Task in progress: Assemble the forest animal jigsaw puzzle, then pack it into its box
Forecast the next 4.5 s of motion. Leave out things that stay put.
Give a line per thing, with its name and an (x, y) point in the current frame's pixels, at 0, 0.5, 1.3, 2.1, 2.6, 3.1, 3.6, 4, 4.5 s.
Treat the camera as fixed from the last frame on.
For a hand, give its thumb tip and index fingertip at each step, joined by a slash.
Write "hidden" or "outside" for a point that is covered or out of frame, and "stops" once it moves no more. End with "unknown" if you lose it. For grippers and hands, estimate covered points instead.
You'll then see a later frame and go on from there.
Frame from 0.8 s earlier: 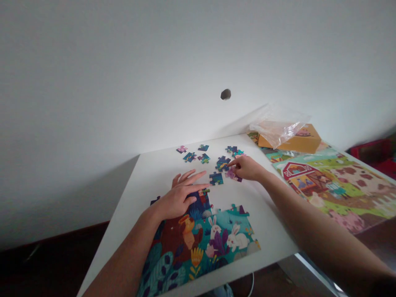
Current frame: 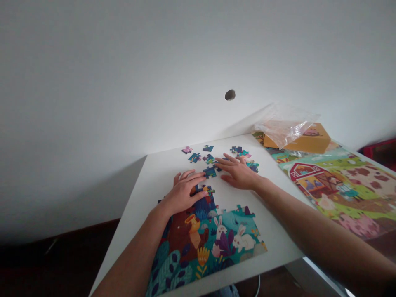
partly assembled forest puzzle: (199, 234) (199, 234) (199, 234) (199, 234) (199, 234) (199, 234) (197, 234) (185, 233) (185, 235)
purple and green puzzle piece: (209, 159) (208, 159) (215, 167) (230, 178) (251, 202) (249, 197) (246, 192) stops
teal puzzle piece: (210, 172) (209, 171) (195, 167) stops
dark blue puzzle piece: (219, 165) hidden hidden hidden (232, 162) stops
left hand: (205, 192)/(207, 180) (205, 193)/(211, 179) (201, 188)/(200, 174) (201, 188)/(201, 174) (242, 220)/(242, 206) (243, 228)/(244, 207) (240, 227)/(242, 207) (226, 224)/(229, 205) (227, 223)/(227, 205)
right hand: (224, 176)/(215, 164) (218, 173)/(212, 161) (222, 176)/(221, 174) (232, 182)/(225, 175) (258, 208)/(249, 205) (254, 200)/(247, 200) (252, 196)/(245, 196) (262, 179)/(250, 168) (259, 166)/(254, 155)

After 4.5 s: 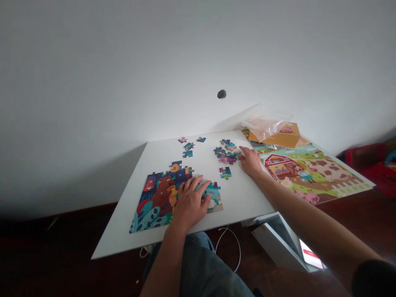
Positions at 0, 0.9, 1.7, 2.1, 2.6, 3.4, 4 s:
purple and green puzzle piece: (225, 172) (225, 172) (225, 172) (225, 172) (226, 173) (224, 175) (220, 186)
green and yellow corner puzzle piece: (238, 152) (232, 184) (226, 198) (226, 200) stops
left hand: (209, 194)/(211, 182) (209, 194)/(212, 183) (210, 195)/(211, 183) (216, 197)/(211, 183) stops
right hand: (242, 156)/(239, 147) (237, 183)/(236, 174) (228, 192)/(228, 193) (229, 193)/(228, 189) (231, 179)/(229, 167) (227, 181)/(226, 178) (225, 192)/(223, 192)

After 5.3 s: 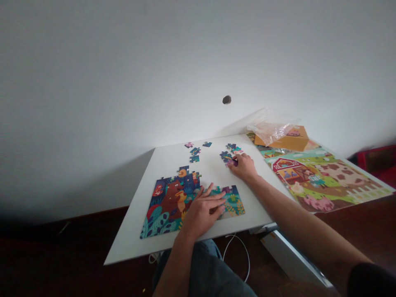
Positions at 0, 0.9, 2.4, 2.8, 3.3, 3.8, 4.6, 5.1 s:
teal puzzle piece: (194, 159) (196, 159) (201, 161) (201, 162) (202, 162) (207, 164) (214, 161) (216, 162)
pink and purple puzzle piece: (231, 163) (224, 170) (226, 168) stops
left hand: (223, 206)/(229, 200) (196, 165)/(195, 161) (197, 163)/(200, 155) (197, 165)/(199, 159) (199, 166)/(202, 163) (204, 168)/(207, 166) (196, 165)/(197, 157) (199, 167)/(203, 164)
right hand: (230, 163)/(234, 159) (223, 170)/(223, 165) (238, 152)/(235, 154) (237, 157)/(237, 150) (237, 156)/(240, 152) (223, 170)/(223, 158) (213, 166)/(213, 165) (219, 167)/(216, 159)

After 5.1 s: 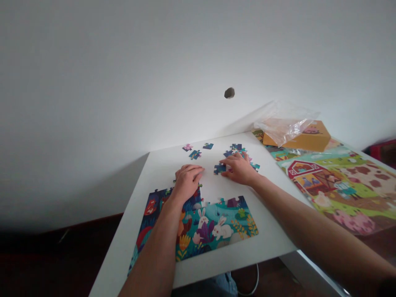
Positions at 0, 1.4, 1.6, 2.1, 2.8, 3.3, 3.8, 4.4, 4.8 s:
teal puzzle piece: (220, 169) (211, 181) (213, 174) (221, 175) stops
navy patterned puzzle piece: hidden hidden hidden hidden hidden (235, 148) (230, 150) (225, 153) (179, 169)
left hand: (200, 174)/(205, 170) (204, 173)/(208, 170) (208, 174)/(210, 170) (215, 181)/(213, 169) (230, 177)/(220, 162) (231, 180)/(224, 164) (237, 150)/(244, 144) (233, 152)/(227, 152) (183, 159)/(184, 157)
right hand: (223, 174)/(220, 164) (216, 179)/(210, 176) (217, 175)/(213, 169) (226, 171)/(218, 166) (236, 167)/(228, 162) (246, 157)/(246, 153) stops

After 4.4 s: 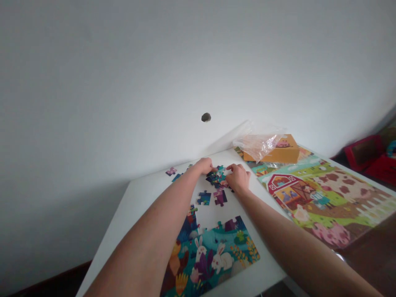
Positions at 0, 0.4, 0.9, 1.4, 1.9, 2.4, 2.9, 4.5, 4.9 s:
navy patterned puzzle piece: (211, 173) (161, 198) (154, 214) (152, 203) (151, 215) (153, 214) stops
left hand: (218, 171)/(212, 172) (164, 188)/(166, 184) (158, 205)/(161, 200) (148, 203)/(153, 194) (148, 212)/(152, 209) (153, 217)/(156, 208) (154, 217)/(157, 208) (149, 208)/(149, 203) (155, 219)/(155, 211)
right hand: (231, 176)/(228, 170) (232, 176)/(228, 170) (233, 176)/(231, 170) (233, 176)/(231, 170) (228, 173)/(226, 168) (203, 195)/(200, 187) (198, 240)/(185, 222) (200, 239)/(183, 234) (200, 239)/(183, 234)

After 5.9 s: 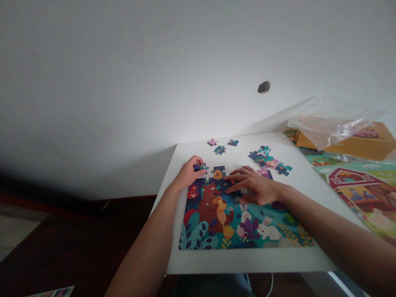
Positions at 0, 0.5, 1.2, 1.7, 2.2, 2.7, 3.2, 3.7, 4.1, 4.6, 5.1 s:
navy patterned puzzle piece: (200, 168) (206, 171) (207, 174) (208, 175) (209, 173) (209, 173) (209, 173) (209, 173) (209, 173) (209, 173) hidden
dark blue puzzle piece: (254, 156) (254, 156) (254, 156) (254, 156) (254, 156) (254, 156) (254, 156) (255, 155) (254, 153) (233, 164) (225, 162)
left hand: (206, 171)/(205, 164) (210, 171)/(210, 163) (210, 170)/(214, 169) (211, 173)/(215, 170) (206, 165)/(211, 162) (201, 169)/(201, 166) (208, 189)/(212, 170) (211, 186)/(213, 169) (213, 170)/(215, 163) (238, 184)/(238, 173) (221, 168)/(217, 175)
right hand: (242, 203)/(226, 194) (242, 203)/(226, 194) (242, 203)/(227, 194) (241, 202)/(226, 194) (242, 202)/(226, 194) (242, 202)/(227, 194) (264, 162)/(265, 153) (259, 160)/(259, 152) (255, 155)/(254, 154) (237, 170)/(232, 169) (239, 180)/(230, 160)

